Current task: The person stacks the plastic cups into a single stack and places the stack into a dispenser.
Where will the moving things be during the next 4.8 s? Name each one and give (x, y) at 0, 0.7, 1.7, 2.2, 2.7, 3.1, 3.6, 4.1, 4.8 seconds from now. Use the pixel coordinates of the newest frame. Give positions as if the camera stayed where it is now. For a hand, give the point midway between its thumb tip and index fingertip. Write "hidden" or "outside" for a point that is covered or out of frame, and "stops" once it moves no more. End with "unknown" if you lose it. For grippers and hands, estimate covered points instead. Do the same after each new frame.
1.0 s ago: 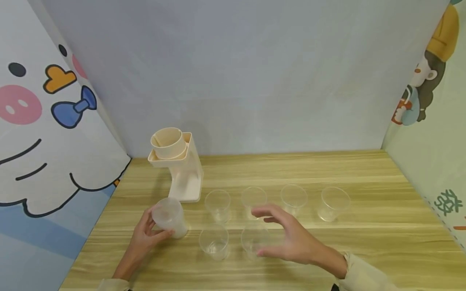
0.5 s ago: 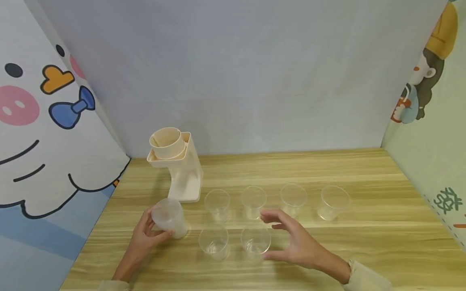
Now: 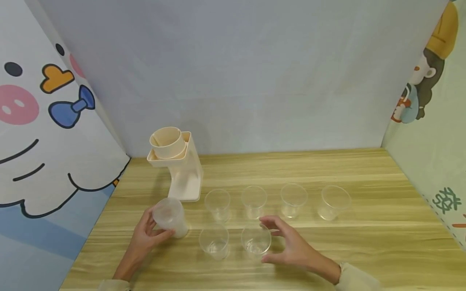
clear plastic cup: (256, 242) (256, 241) (259, 230) (257, 225) (253, 222) (248, 220) (237, 216) (226, 212) (212, 207)
right hand: (256, 233) (252, 234) (255, 225) (254, 219) (249, 216) (246, 213) (236, 210) (226, 206) (212, 202)

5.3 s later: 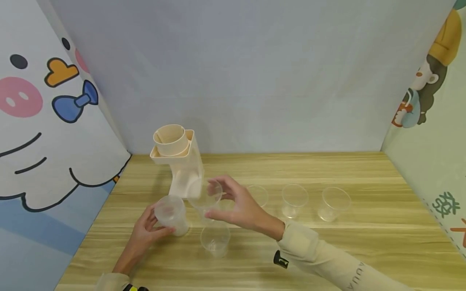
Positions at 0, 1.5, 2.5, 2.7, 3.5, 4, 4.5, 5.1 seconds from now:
clear plastic cup: (205, 199) (181, 189) (165, 191) (164, 191) (166, 197) (167, 204) (169, 208) (171, 212)
right hand: (206, 194) (184, 184) (169, 184) (168, 184) (166, 190) (169, 195) (171, 198) (174, 201)

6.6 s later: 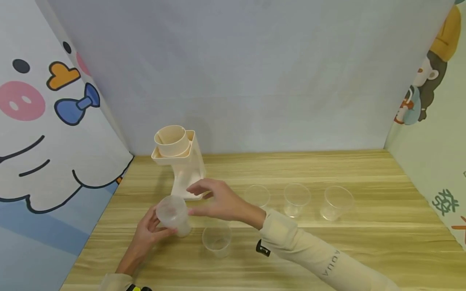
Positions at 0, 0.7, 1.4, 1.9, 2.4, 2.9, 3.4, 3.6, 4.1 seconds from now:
right hand: (188, 199) (201, 207) (215, 214) (222, 219) (225, 225) (222, 231) (216, 231) stops

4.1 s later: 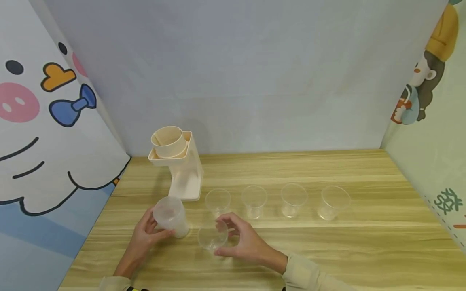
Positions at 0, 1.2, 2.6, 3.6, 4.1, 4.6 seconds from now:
clear plastic cup: (213, 237) (209, 229) (200, 217) (186, 209) (181, 202) (177, 197)
right hand: (214, 230) (209, 222) (200, 211) (189, 202) (184, 197) (182, 192)

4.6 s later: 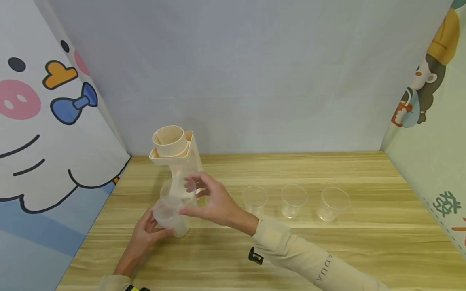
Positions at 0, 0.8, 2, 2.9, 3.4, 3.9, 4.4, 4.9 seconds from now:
clear plastic cup: (179, 196) (162, 191) (162, 200) (165, 205) (164, 209) (166, 211) stops
right hand: (183, 192) (167, 186) (163, 191) (166, 196) (166, 199) (166, 201) (168, 202) (172, 200)

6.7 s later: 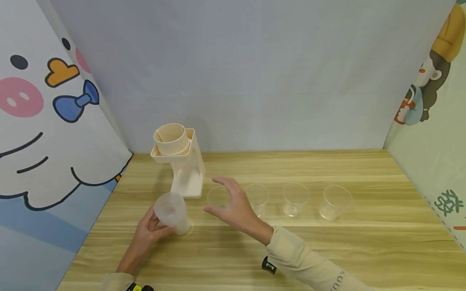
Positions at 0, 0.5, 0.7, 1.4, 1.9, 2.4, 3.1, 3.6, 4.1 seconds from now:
clear plastic cup: (220, 201) (220, 201) (220, 201) (220, 201) (218, 201) (218, 201) (215, 201) (214, 200) (210, 197)
right hand: (207, 190) (210, 192) (211, 192) (215, 192) (217, 195) (215, 196) (214, 196) (212, 193) (209, 190)

